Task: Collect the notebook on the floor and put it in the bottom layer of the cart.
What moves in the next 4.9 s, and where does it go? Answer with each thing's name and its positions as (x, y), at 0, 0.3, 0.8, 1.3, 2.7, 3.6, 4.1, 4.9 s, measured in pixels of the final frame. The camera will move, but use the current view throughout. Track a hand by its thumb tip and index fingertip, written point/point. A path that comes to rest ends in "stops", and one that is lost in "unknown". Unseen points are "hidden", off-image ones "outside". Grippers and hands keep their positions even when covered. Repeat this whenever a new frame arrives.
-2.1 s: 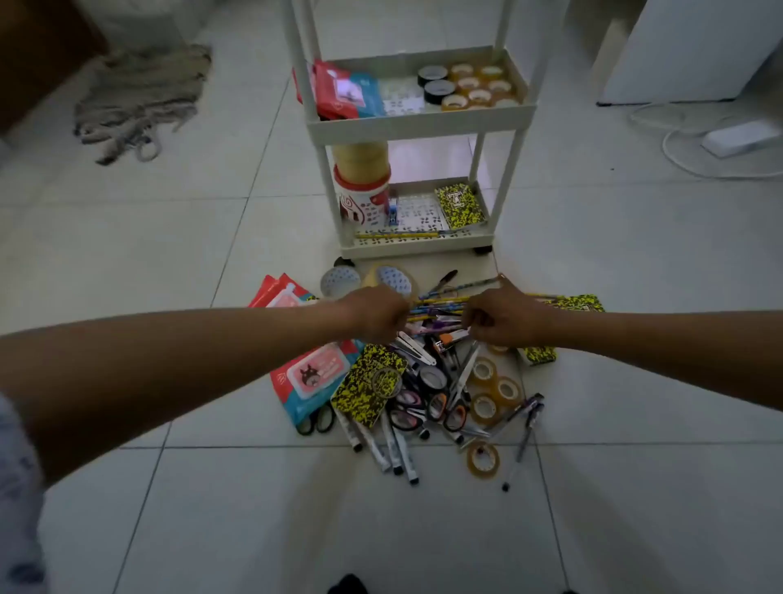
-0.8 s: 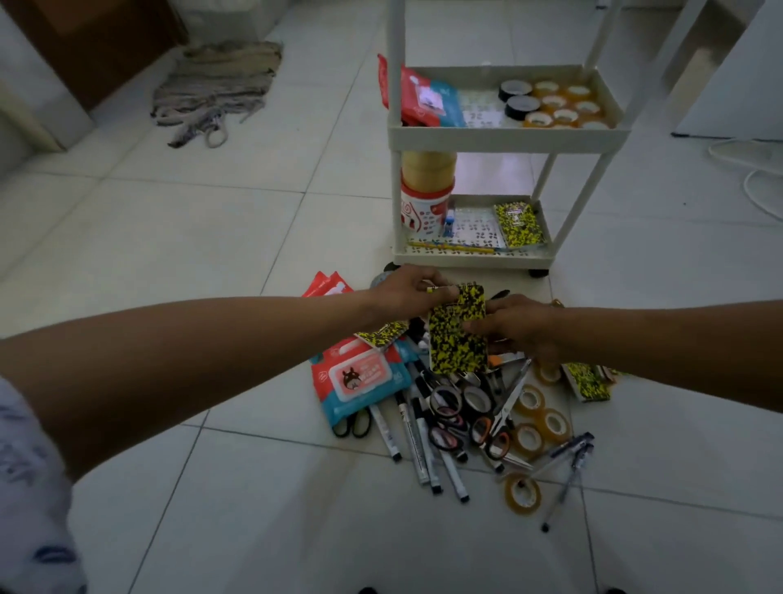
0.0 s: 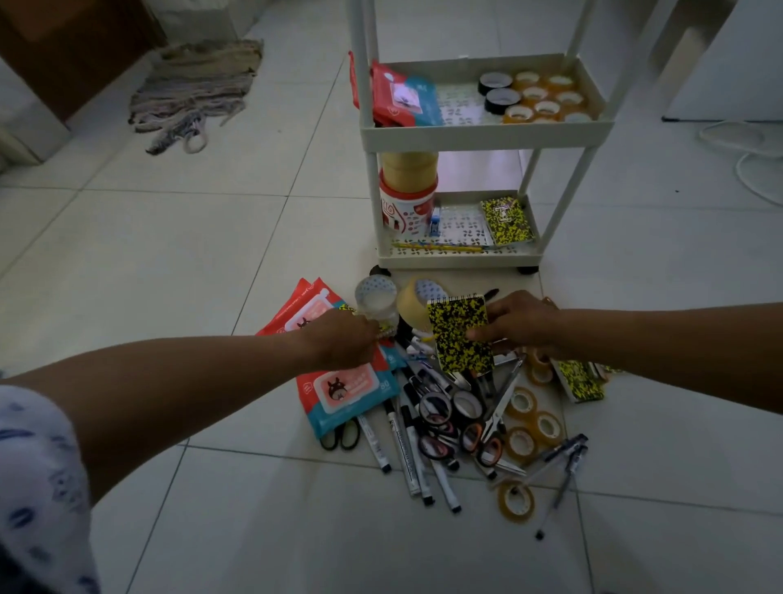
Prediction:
yellow-black patterned notebook: (460, 334) (456, 319) (473, 312) (465, 319) (489, 320) (470, 329) (454, 334) (450, 346)
yellow-black patterned notebook: (380, 326) (392, 303) (437, 328) (450, 321) (478, 320) (466, 333) (451, 338) (446, 347)
yellow-black patterned notebook: (579, 378) (579, 378) (579, 378) (579, 378) (569, 359) (581, 352) (510, 298) (467, 346)
left hand: (374, 345)/(365, 336) (373, 270)/(365, 282) (420, 291)/(420, 300) (436, 281)/(440, 283) (515, 298)/(496, 320) (464, 319)/(466, 327) (448, 321)/(447, 326) (463, 303)/(476, 332)
right hand: (470, 339)/(468, 329) (462, 316)/(461, 316) (475, 307)/(468, 304) (477, 307)/(482, 301) (564, 388)/(589, 379) (595, 342)/(595, 346) (519, 294)/(512, 278) (514, 331)/(481, 349)

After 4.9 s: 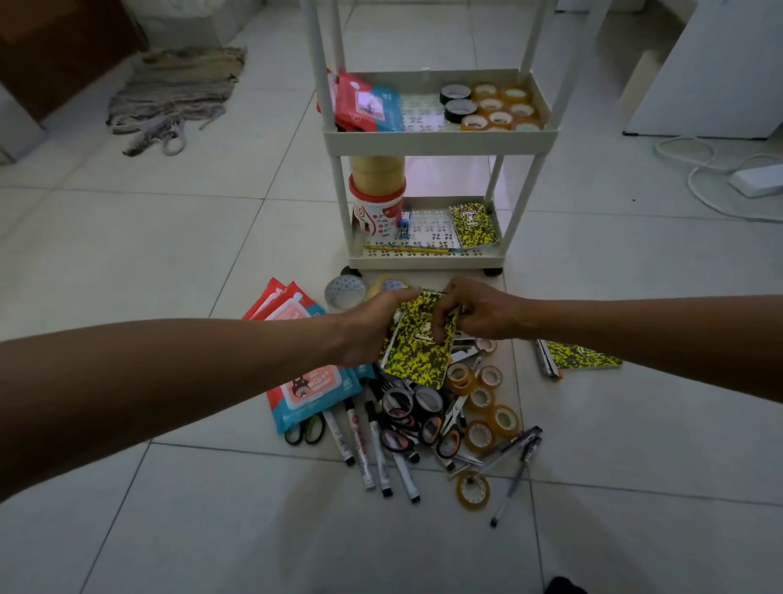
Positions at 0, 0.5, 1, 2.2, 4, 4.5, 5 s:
yellow-black patterned notebook: (406, 339) (426, 339) (440, 340) (404, 332) (439, 310) (463, 278) (477, 278)
yellow-black patterned notebook: (403, 340) (424, 341) (439, 342) (403, 335) (439, 313) (463, 276) (477, 276)
yellow-black patterned notebook: (422, 339) (433, 334) (449, 332) (408, 329) (448, 309) (475, 279) (493, 277)
yellow-black patterned notebook: (581, 353) (581, 353) (581, 344) (486, 300) (447, 301) (472, 280) (489, 279)
left hand: (421, 299)/(435, 328) (439, 326)/(431, 330) (451, 329)/(451, 335) (408, 315)/(408, 328) unknown
right hand: (467, 325)/(435, 342) (523, 312)/(515, 289) (587, 372)/(568, 323) (499, 307)/(485, 305) (438, 329)/(430, 318) (452, 300)/(467, 265) (466, 301)/(477, 266)

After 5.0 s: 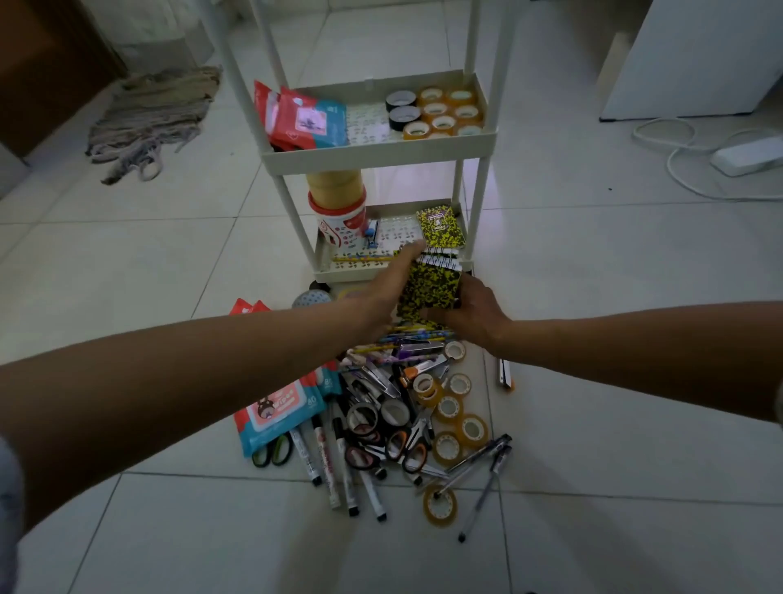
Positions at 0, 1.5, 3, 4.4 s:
yellow-black patterned notebook: (429, 288) (521, 283) (418, 231) (443, 225)
yellow-black patterned notebook: (429, 285) (521, 280) (418, 233) (443, 227)
yellow-black patterned notebook: (429, 290) (520, 286) (418, 229) (443, 223)
yellow-black patterned notebook: (429, 291) (520, 288) (418, 226) (443, 220)
left hand: (429, 246)/(436, 278) (513, 258)/(507, 280) (404, 234)/(391, 240) (451, 229)/(418, 229)
right hand: (421, 312)/(433, 274) (511, 310)/(523, 282) (482, 265)/(479, 272) (451, 296)/(447, 301)

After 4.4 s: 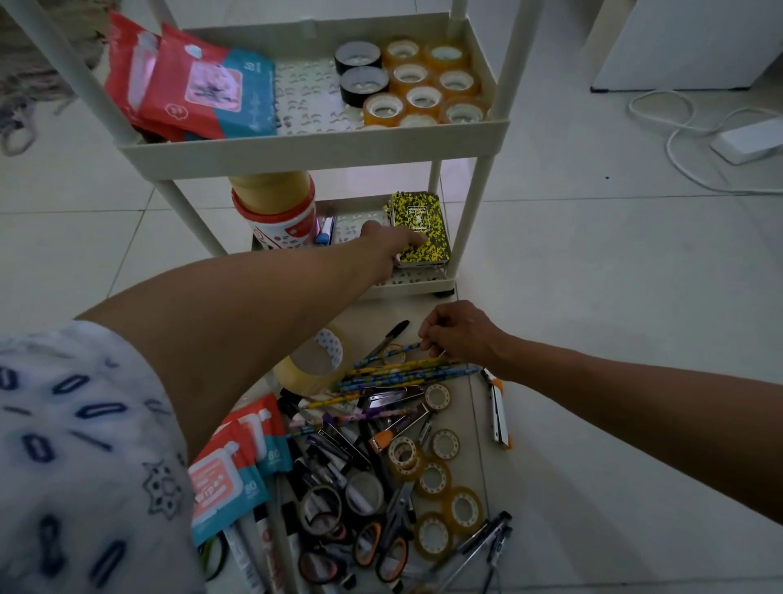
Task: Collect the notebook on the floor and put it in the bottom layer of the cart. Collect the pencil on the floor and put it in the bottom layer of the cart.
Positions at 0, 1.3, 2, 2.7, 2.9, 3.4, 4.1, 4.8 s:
left hand: (429, 237)/(385, 232) (428, 268)/(377, 205) (411, 266)/(384, 228) (356, 318)/(368, 318) (359, 349)/(367, 349) (354, 369)/(349, 371) (358, 395)/(353, 393) (335, 396)/(340, 392)
right hand: (430, 329)/(426, 336) (430, 329)/(426, 336) (441, 337)/(435, 343) (453, 365)/(437, 341) (433, 385)/(410, 330) (431, 391)/(418, 360) (423, 388)/(413, 364) (412, 399)/(402, 362)

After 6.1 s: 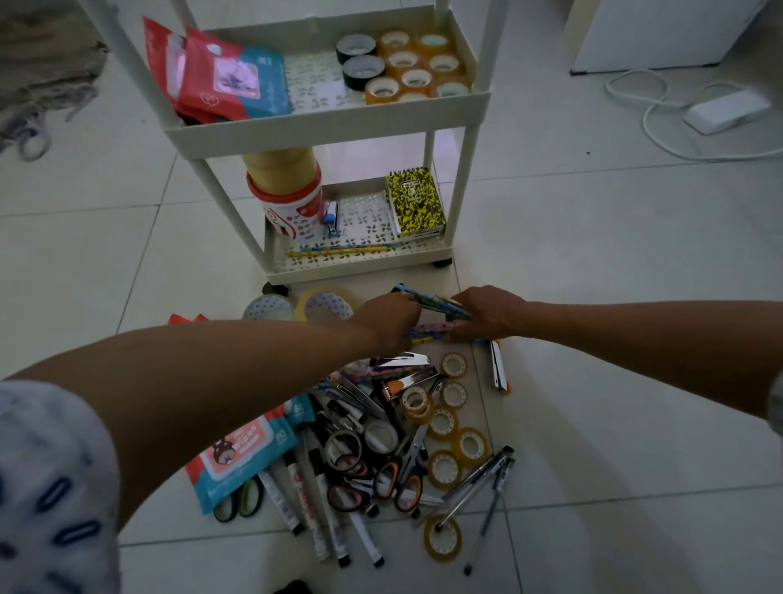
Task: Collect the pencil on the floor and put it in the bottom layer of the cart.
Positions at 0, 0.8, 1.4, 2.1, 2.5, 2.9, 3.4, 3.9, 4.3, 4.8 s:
bunch of blue and yellow pencils: (450, 309) (421, 333) (445, 340) (459, 324) (455, 315) (430, 305) (455, 315) (443, 294) (425, 309) (446, 273)
pink patterned pencil: (373, 374) (373, 374) (389, 374) (386, 376) (390, 324) (423, 340) (459, 341) (435, 319) (427, 323) (446, 281)
blue patterned pencil: hidden hidden hidden hidden hidden hidden (381, 383) (417, 296) (412, 316) (445, 285)
left hand: (414, 341)/(407, 325) (350, 316)/(347, 316) (364, 369)/(360, 358) (349, 377)/(359, 361) (379, 338)/(377, 330) (407, 339)/(408, 334) (366, 373)/(373, 355) (416, 306)/(413, 311) (398, 330)/(399, 330) (459, 265)/(438, 239)
right hand: (443, 337)/(453, 317) (414, 356)/(423, 325) (445, 355)/(461, 331) (427, 341)/(447, 344) (406, 311)/(419, 328) (396, 306)/(414, 321) (421, 314)/(430, 333) (414, 284)/(416, 301) (392, 310)/(407, 327) (415, 282)/(426, 291)

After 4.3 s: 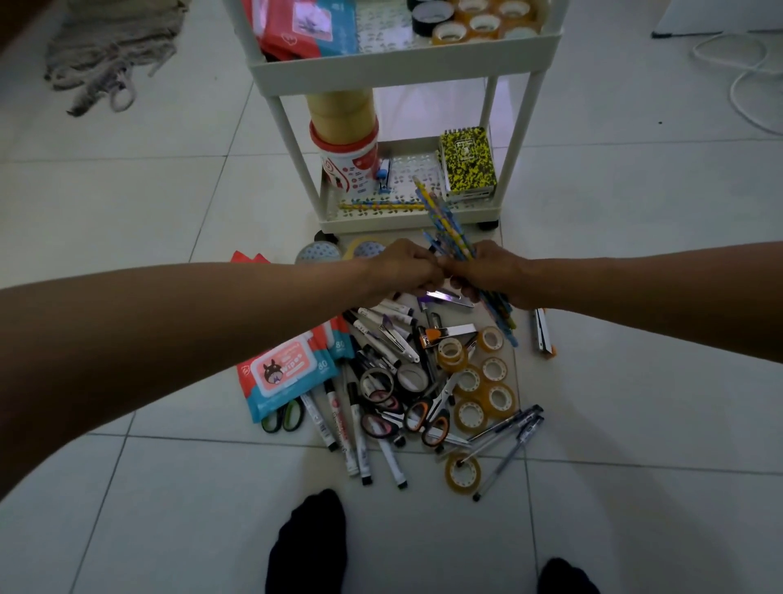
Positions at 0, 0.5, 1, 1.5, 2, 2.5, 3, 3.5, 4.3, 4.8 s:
bunch of blue and yellow pencils: (469, 261) (494, 226) (489, 217) (489, 229) (468, 228) (450, 307) (458, 281) (472, 245) (409, 188) (373, 194)
pink patterned pencil: (469, 276) (492, 234) (490, 218) hidden hidden hidden hidden hidden hidden hidden
blue patterned pencil: (455, 267) (491, 239) (484, 246) hidden hidden hidden hidden hidden hidden hidden
left hand: (440, 279)/(440, 281) (508, 216)/(489, 192) (496, 153)/(509, 199) (508, 185)/(519, 219) (467, 193)/(457, 213) (324, 336)/(341, 322) (324, 317)/(329, 308) (377, 242)/(380, 242) (322, 204)/(336, 194) (340, 209)/(345, 183)
right hand: (436, 259)/(449, 278) (461, 235)/(471, 246) (454, 231)/(467, 224) (461, 243)/(470, 234) (449, 237)/(460, 261) (428, 321)/(441, 315) (426, 297)/(446, 293) (434, 246)/(448, 251) (405, 202)/(413, 189) (371, 209)/(370, 189)

